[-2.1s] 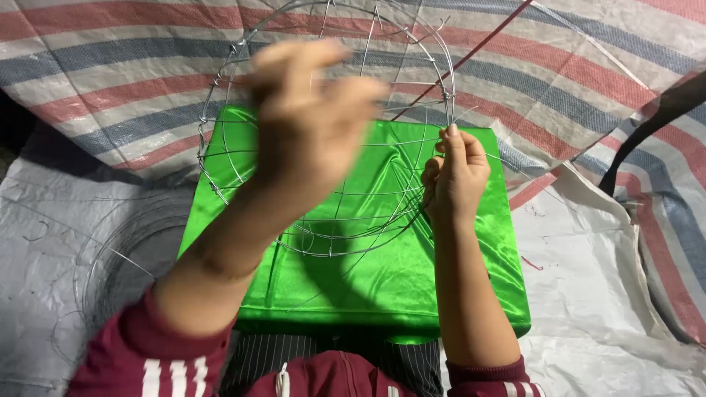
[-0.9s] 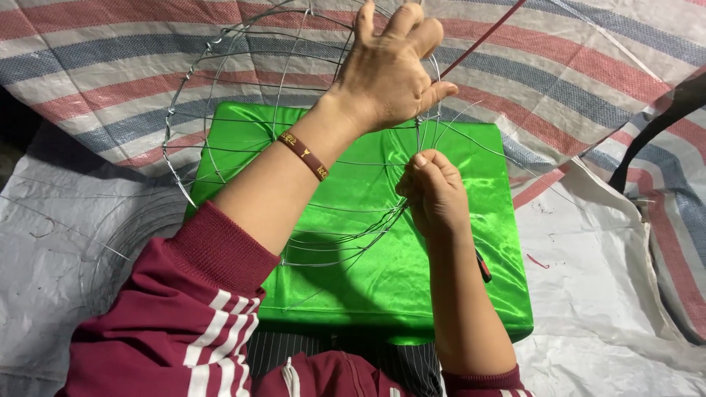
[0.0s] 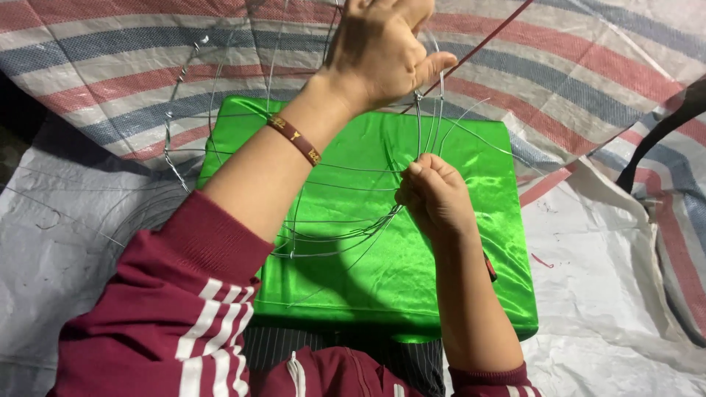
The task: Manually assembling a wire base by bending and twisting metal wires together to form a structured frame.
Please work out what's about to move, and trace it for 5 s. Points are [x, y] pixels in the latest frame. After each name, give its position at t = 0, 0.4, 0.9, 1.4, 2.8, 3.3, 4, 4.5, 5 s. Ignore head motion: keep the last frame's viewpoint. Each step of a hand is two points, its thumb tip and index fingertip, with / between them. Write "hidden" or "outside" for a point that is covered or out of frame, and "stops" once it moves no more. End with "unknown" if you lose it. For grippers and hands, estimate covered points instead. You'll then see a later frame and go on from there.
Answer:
round wire basket frame: [304, 121] [304, 129] [355, 108] [352, 105] [346, 110] [341, 109] stops
left hand: [460, 56]/[404, 74] [465, 69]/[403, 80] [185, 67]/[174, 50] [229, 120]/[236, 118] [297, 159]/[304, 164] [280, 161]/[297, 171] [278, 166]/[298, 169] [296, 168]/[303, 171] [289, 174]/[295, 178]
right hand: [414, 167]/[422, 178] [422, 169]/[413, 173] [473, 151]/[461, 161] [481, 146]/[470, 150] [394, 165]/[372, 165] [393, 167]/[371, 174] [388, 175]/[366, 182] stops

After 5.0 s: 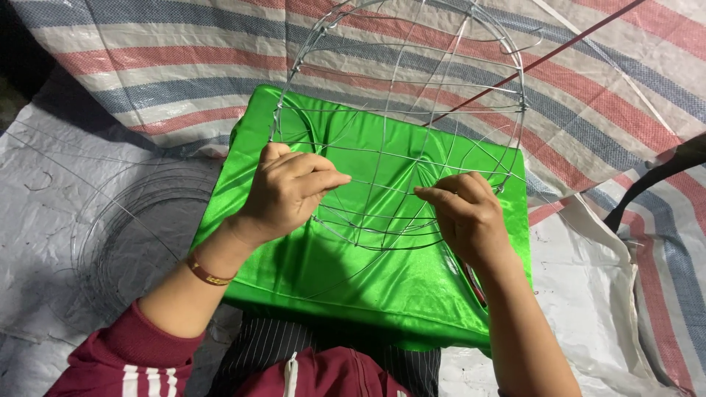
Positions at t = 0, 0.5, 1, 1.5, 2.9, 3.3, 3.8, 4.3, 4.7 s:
round wire basket frame: [398, 121] [403, 115] [410, 131] [412, 125] [401, 121] [404, 123] [396, 123] stops
left hand: [341, 180]/[345, 184] [270, 167]/[271, 168] [276, 162]/[284, 163] [291, 163]/[288, 162] [292, 165]/[280, 163] [293, 164]/[282, 162] [280, 158]/[271, 152] [320, 181]/[247, 151] [358, 212]/[331, 194]
right hand: [438, 193]/[418, 194] [440, 185]/[424, 188] [352, 180]/[346, 178] [359, 182]/[354, 178] [355, 189]/[348, 187] [343, 197]/[340, 195] [432, 197]/[427, 190] [407, 209]/[406, 206] [404, 209]/[399, 211]

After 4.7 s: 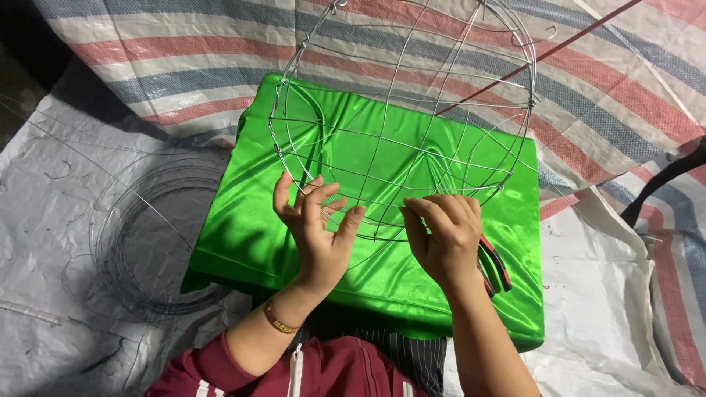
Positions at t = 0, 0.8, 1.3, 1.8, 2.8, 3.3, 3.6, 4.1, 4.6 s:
round wire basket frame: [403, 110] [386, 110] [389, 109] [390, 110] [386, 111] [388, 110] [403, 108] [389, 118] [384, 126]
left hand: [363, 204]/[336, 186] [343, 192]/[352, 194] [342, 192]/[343, 194] [341, 196]/[348, 204] [343, 197]/[346, 203] [341, 196]/[344, 199] [304, 246]/[325, 216] [514, 85]/[501, 85] [492, 107]/[479, 112]
right hand: [410, 201]/[405, 203] [394, 201]/[391, 204] [387, 209]/[389, 209] [366, 216]/[380, 217] [378, 221]/[392, 211] [521, 115]/[544, 98] [543, 120]/[545, 114] [515, 131]/[514, 132] [491, 134]/[488, 141]

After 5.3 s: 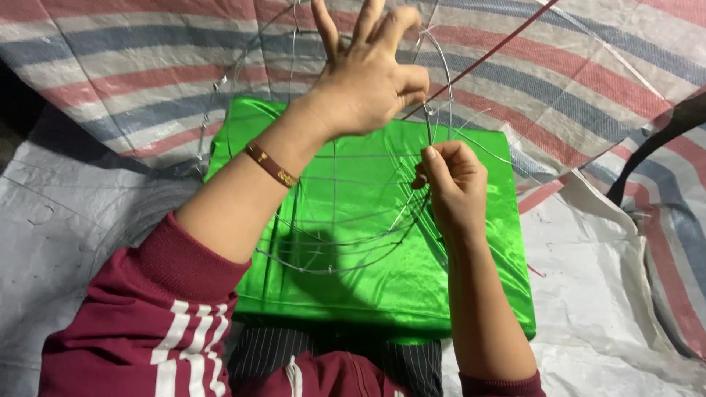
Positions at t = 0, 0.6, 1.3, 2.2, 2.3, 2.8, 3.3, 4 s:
round wire basket frame: [329, 135] [350, 127] [352, 129] [344, 129] [344, 129] [345, 130] [340, 125] [340, 125]
left hand: [424, 94]/[415, 95] [270, 108]/[259, 120] [324, 169]/[316, 168] [326, 170]/[307, 173] [327, 169]/[303, 174] [326, 170]/[305, 175] [324, 193]/[315, 191] [322, 180]/[313, 187]
right hand: [428, 152]/[427, 156] [464, 145]/[459, 149] [477, 141]/[466, 149] [469, 141]/[459, 149] [469, 141]/[459, 149] [469, 143]/[459, 151] [450, 154]/[479, 134] [371, 186]/[374, 186]

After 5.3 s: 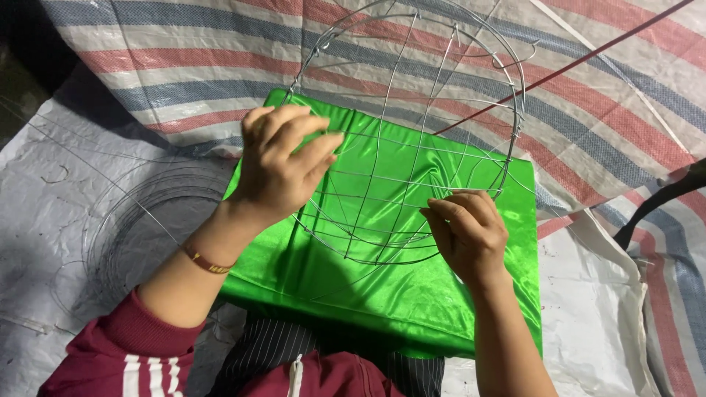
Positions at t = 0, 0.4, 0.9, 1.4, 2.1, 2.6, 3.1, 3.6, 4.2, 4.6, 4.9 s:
round wire basket frame: [399, 130] [393, 136] [405, 134] [406, 133] [410, 135] [417, 158] [419, 156] [418, 162] [408, 151] [398, 147] [397, 148]
left hand: [340, 151]/[344, 136] [345, 140]/[343, 142] [355, 145]/[351, 148] [357, 150]/[347, 157] [293, 124]/[291, 102] [321, 123]/[332, 129] [320, 130]/[329, 132] [320, 138]/[329, 138] [294, 132]/[300, 141] [270, 125]/[279, 136] [275, 123]/[277, 114]
right hand: [429, 203]/[432, 202] [486, 161]/[482, 151] [442, 165]/[458, 157] [444, 164]/[463, 168] [462, 162]/[478, 161] [335, 115]/[331, 99] [338, 106]/[335, 105] [342, 112]/[338, 107] [462, 104]/[481, 81] [502, 187]/[497, 178] [494, 185]/[484, 183]

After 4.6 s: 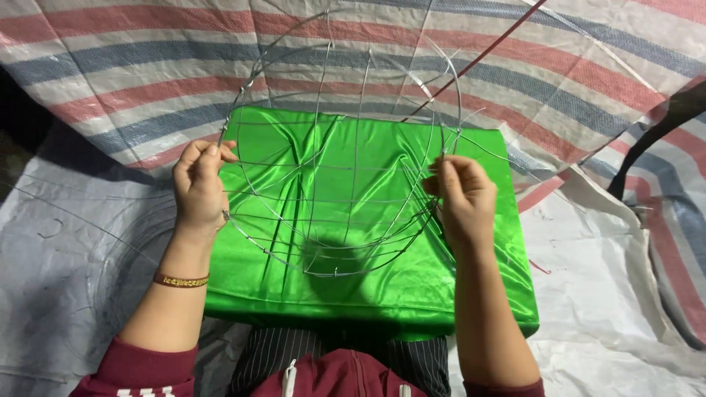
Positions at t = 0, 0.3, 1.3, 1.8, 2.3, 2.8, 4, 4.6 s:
round wire basket frame: [340, 143] [338, 145] [329, 156] [330, 155] [328, 158] stops
left hand: [213, 145]/[225, 154] [215, 142]/[216, 133] [410, 123]/[406, 127] [392, 130]/[383, 134] [394, 129]/[399, 144] [400, 139]/[399, 152] [356, 191]/[350, 153] [352, 180]/[348, 174]
right hand: [447, 164]/[442, 157] [439, 164]/[431, 163] [412, 170]/[424, 138] [417, 163]/[410, 153] [413, 164]/[410, 160] [412, 167]/[405, 165] [425, 159]/[419, 144] [425, 160]/[416, 155]

